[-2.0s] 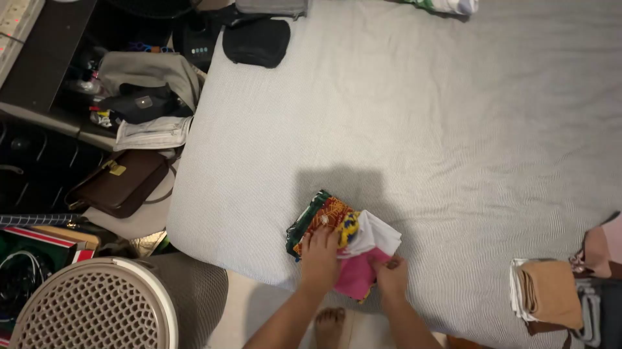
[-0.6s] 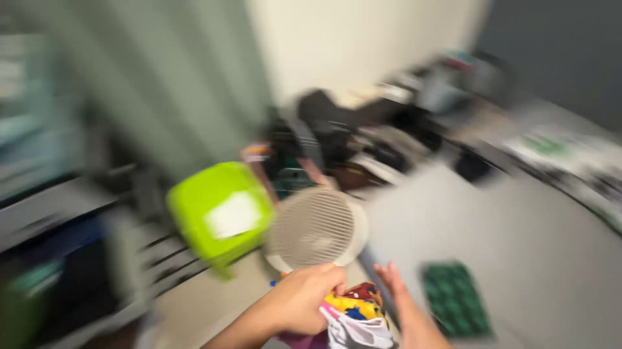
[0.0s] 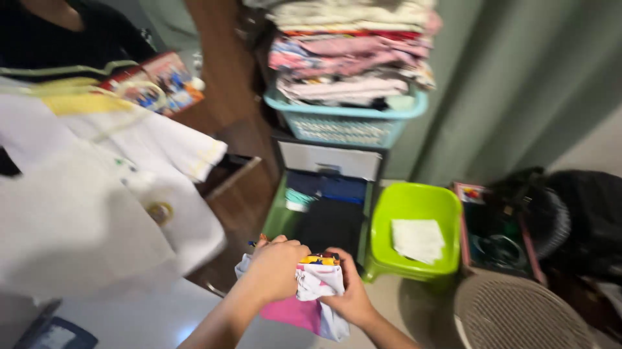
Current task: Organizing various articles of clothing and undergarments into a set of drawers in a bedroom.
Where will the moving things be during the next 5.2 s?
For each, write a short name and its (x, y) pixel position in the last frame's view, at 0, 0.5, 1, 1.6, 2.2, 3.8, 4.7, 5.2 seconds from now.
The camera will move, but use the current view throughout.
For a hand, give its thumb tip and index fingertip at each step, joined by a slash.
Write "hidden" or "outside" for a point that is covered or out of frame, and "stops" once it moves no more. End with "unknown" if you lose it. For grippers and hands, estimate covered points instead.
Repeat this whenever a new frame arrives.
bundle of pink, white and patterned underwear: (299, 293) (205, 149) (202, 138) (282, 171) (277, 149) hidden hidden (507, 291)
green plaid shorts: outside outside outside outside outside outside outside (412, 312)
green drawer with grey front: (321, 221) (321, 221) (328, 246) stops
left hand: (294, 278)/(304, 263) (237, 209)/(247, 194) (236, 227)/(252, 221) (305, 213)/(307, 212) (295, 221)/(295, 216) unknown
right hand: (317, 292)/(325, 259) (331, 279)/(329, 278) (287, 231)/(286, 216) (315, 251)/(311, 243) (310, 236)/(311, 237) outside outside (443, 305)/(421, 300)

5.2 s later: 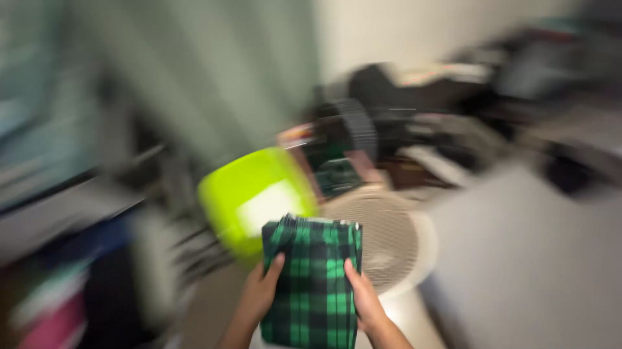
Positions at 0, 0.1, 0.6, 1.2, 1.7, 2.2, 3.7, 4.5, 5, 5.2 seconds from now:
green plaid shorts: (311, 281) (282, 275) (217, 244) (213, 233) (217, 231) (232, 217) stops
left hand: (289, 258)/(291, 257) (256, 251)/(256, 255) (200, 232)/(195, 233) (216, 239)/(209, 225) (247, 253)/(220, 236) (232, 252)/(212, 245) outside unknown
right hand: (353, 260)/(334, 262) (323, 253)/(305, 256) (253, 237)/(250, 238) (223, 234)/(212, 218) (221, 231)/(215, 211) (284, 234)/(280, 211) unknown

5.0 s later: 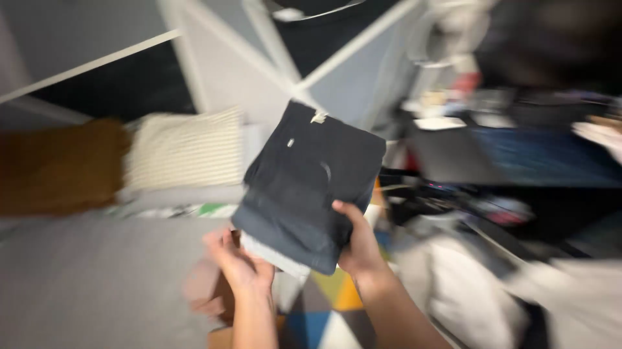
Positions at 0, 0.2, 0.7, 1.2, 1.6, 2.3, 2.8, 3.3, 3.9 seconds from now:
black shorts with white logo: (316, 174) (550, 221) hidden hidden hidden hidden outside outside hidden
folded dark and light grey shorts: (287, 247) (448, 268) hidden hidden hidden hidden outside outside outside
left hand: (220, 232)/(244, 216) (367, 253)/(414, 233) unknown
right hand: (336, 206)/(325, 197) (587, 279)/(531, 253) unknown

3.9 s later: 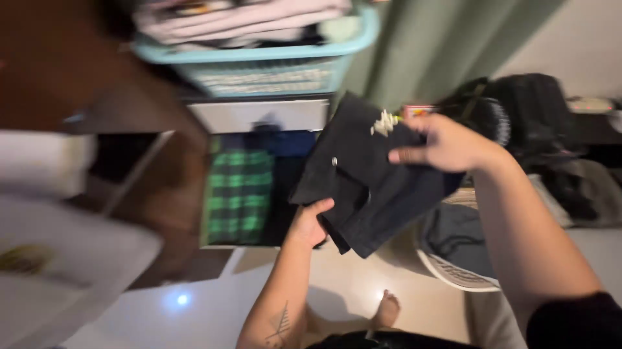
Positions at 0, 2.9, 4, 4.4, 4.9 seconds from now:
green drawer with grey front: (264, 192) (270, 154) (266, 138) (270, 142) (271, 141)
black shorts with white logo: (374, 174) (307, 147) hidden hidden hidden
green drawer with grey front: hidden hidden (261, 127) (261, 127) (278, 158)
left hand: (329, 203)/(335, 184) (255, 213)/(270, 209) (245, 150)/(234, 136) (280, 143)/(279, 145) (272, 165)/(279, 165)
right hand: (392, 162)/(381, 144) (250, 137)/(268, 125) (298, 152)/(301, 137) (328, 199)/(332, 190) (419, 246)/(419, 245)

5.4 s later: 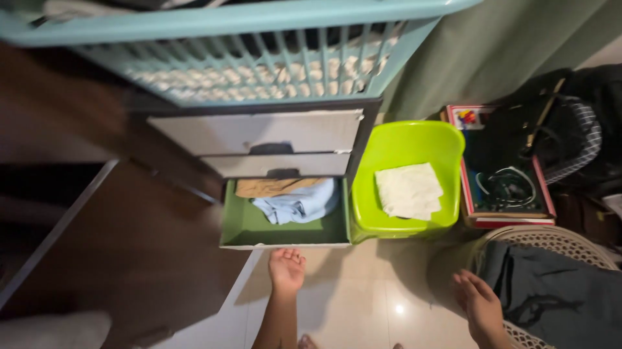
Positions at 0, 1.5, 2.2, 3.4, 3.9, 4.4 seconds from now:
green drawer with grey front: (286, 213) (235, 227) stops
cream shorts: hidden hidden (290, 221) (295, 225) (327, 239) (332, 259)
dark navy garment: hidden (294, 189) (297, 257) hidden (270, 226) (345, 219)
left hand: (281, 248)/(283, 250) (278, 195)/(271, 176) (266, 256)/(271, 229) (276, 209)/(267, 206) (258, 255)/(252, 256) (263, 267)/(258, 248)
right hand: (466, 280)/(462, 276) (340, 270)/(342, 268) (319, 230)/(339, 237) (322, 261)/(337, 259) unknown

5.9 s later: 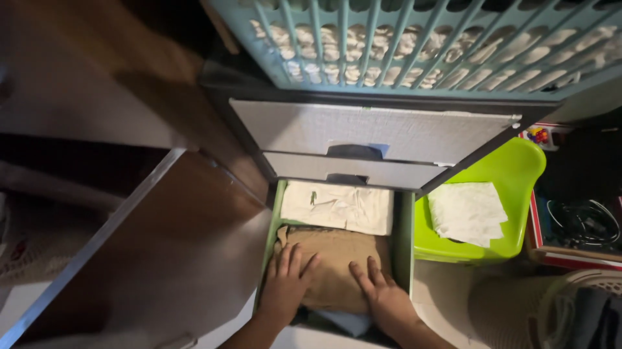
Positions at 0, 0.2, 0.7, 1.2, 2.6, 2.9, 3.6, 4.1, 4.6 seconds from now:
tan shorts: (332, 267) (337, 278) (351, 222) (345, 215) (344, 205) (344, 205) (344, 205) (344, 205) hidden
light blue shorts: (342, 322) (342, 322) (342, 322) (342, 322) (347, 255) (356, 291) (350, 310) outside (368, 230)
left hand: (302, 280)/(315, 254) (299, 281)/(307, 267) (311, 197)/(307, 186) (333, 217)/(323, 204) (316, 221)/(294, 202) (327, 277)/(317, 266) (298, 284)/(289, 271) (324, 292)/(317, 262) (316, 193)/(316, 180)
right hand: (372, 295)/(355, 263) (389, 295)/(371, 268) (419, 199)/(429, 183) (344, 235)/(345, 206) (347, 317)/(339, 260) (362, 328)/(354, 280) (371, 282)/(378, 273) (410, 265)/(413, 227) (386, 222)/(392, 211)

